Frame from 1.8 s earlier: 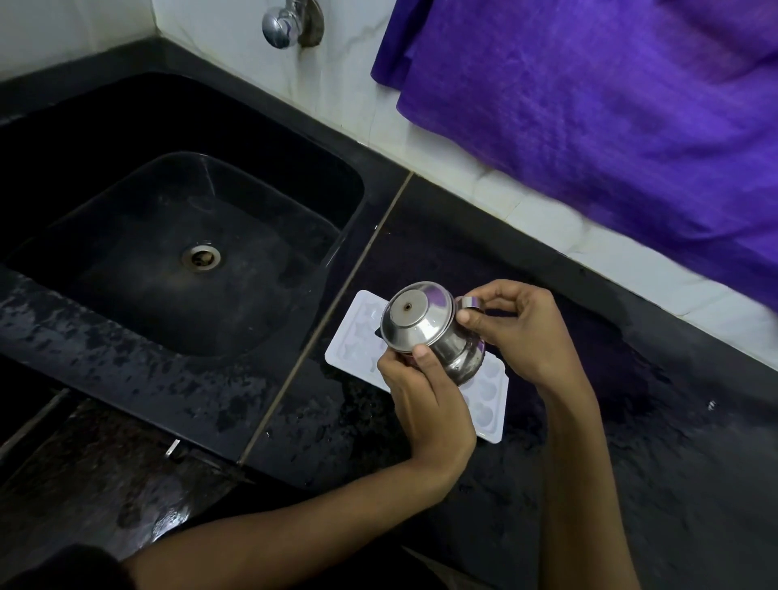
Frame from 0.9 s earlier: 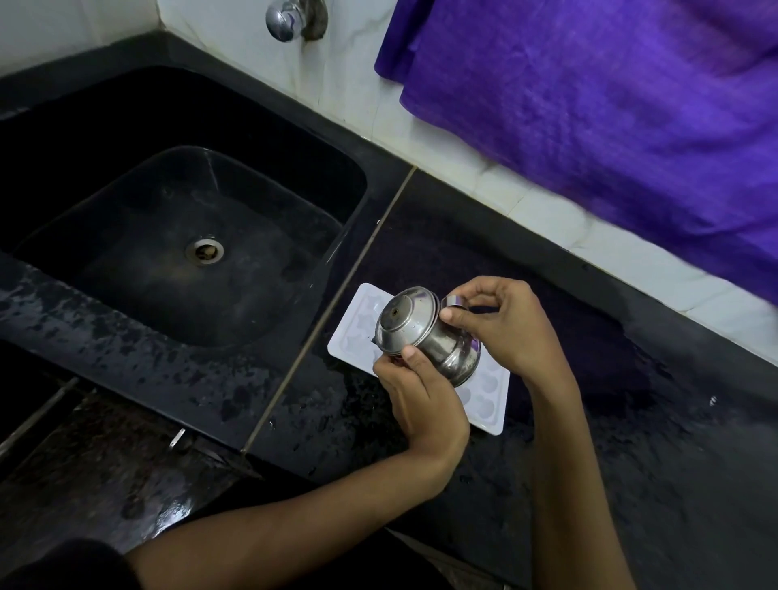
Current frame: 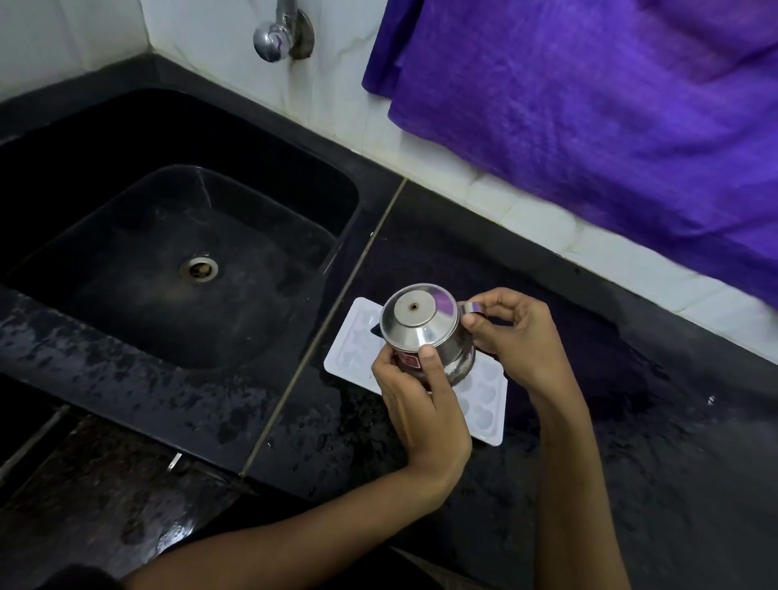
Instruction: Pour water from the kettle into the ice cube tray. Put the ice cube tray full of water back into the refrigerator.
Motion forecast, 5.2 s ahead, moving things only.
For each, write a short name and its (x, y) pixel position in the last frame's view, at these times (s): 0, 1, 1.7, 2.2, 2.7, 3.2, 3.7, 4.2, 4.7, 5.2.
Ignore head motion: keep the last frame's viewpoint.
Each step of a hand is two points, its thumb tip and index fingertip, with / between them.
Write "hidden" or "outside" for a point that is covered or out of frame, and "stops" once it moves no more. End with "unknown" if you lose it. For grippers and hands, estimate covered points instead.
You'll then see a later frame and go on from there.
small steel kettle: (428, 332) (439, 235) (432, 243) (431, 244) (431, 244) (431, 244) (431, 244) hidden hidden hidden
white ice cube tray: (413, 371) (413, 371) (413, 371) (413, 371) (419, 372) (414, 375) (366, 386) outside hidden hidden
left hand: (438, 338)/(406, 336) (440, 245)/(414, 212) (428, 253)/(407, 222) (353, 248)/(344, 226) (344, 323)/(351, 305) (338, 340)/(350, 309) (247, 400)/(253, 354) outside unknown
right hand: (460, 315)/(463, 311) (458, 253)/(469, 241) (451, 261)/(459, 247) (524, 322)/(547, 306) (507, 407)/(507, 393) (500, 410)/(496, 392) (461, 396)/(455, 374) (242, 589)/(224, 529) unknown

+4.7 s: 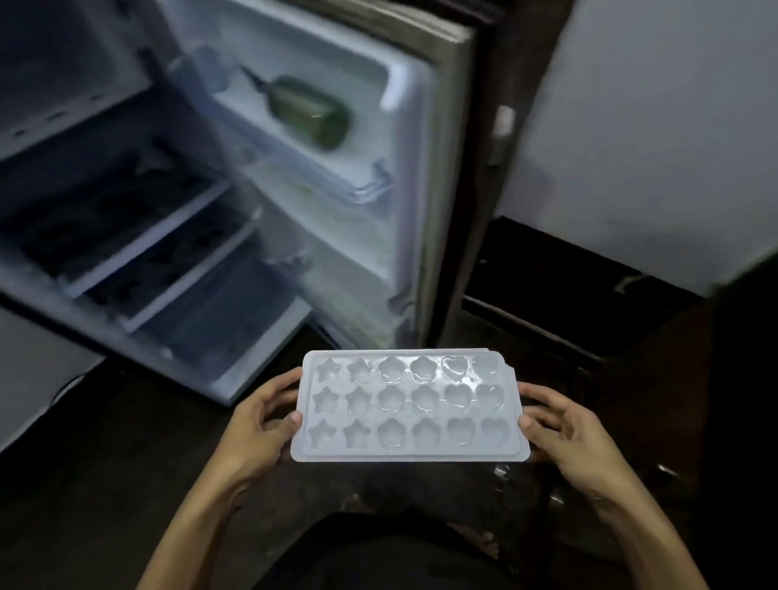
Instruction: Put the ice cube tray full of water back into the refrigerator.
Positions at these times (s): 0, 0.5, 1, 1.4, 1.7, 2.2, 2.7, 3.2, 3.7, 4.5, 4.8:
white ice cube tray: (410, 405) (196, 322) (102, 214) (39, 123) (7, 92) stops
maroon refrigerator door: (334, 182) (334, 182) (334, 182) (334, 182) (334, 182) (334, 182) (334, 182) (334, 182) (334, 182) (380, 185) (349, 197)
left hand: (292, 412)/(298, 368) (83, 374)/(73, 340) outside outside outside unknown
right hand: (506, 415)/(499, 384) (286, 286)/(271, 271) (183, 165)/(158, 165) (125, 87)/(112, 87) (92, 69)/(85, 68) unknown

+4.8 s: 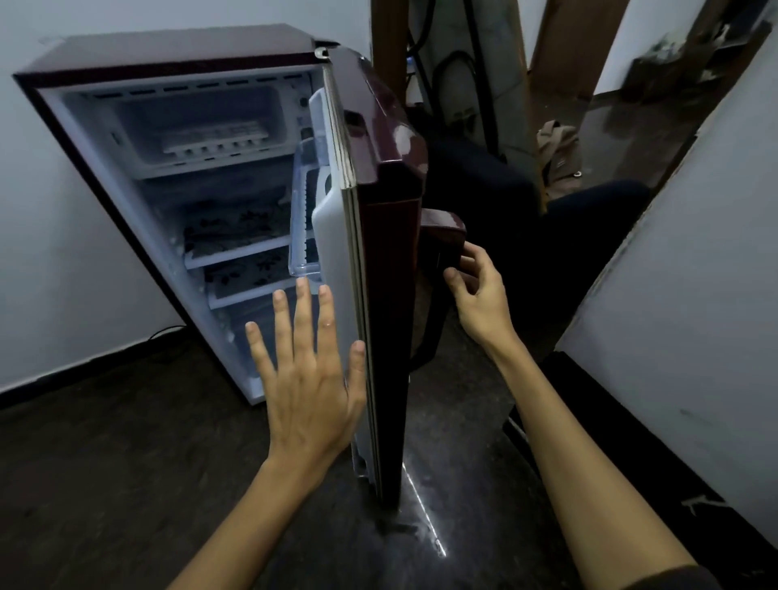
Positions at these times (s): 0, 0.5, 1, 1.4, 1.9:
maroon refrigerator door: (374, 270) (293, 265) (279, 233) (291, 217) (294, 208)
left hand: (352, 339)/(309, 284) (195, 336)/(145, 294) (63, 274)/(21, 237) (39, 246)/outside (43, 225)/outside
right hand: (441, 269)/(446, 246) (259, 292)/(274, 260) (127, 256)/(144, 231) (98, 223)/(120, 204) (97, 212)/(115, 196)

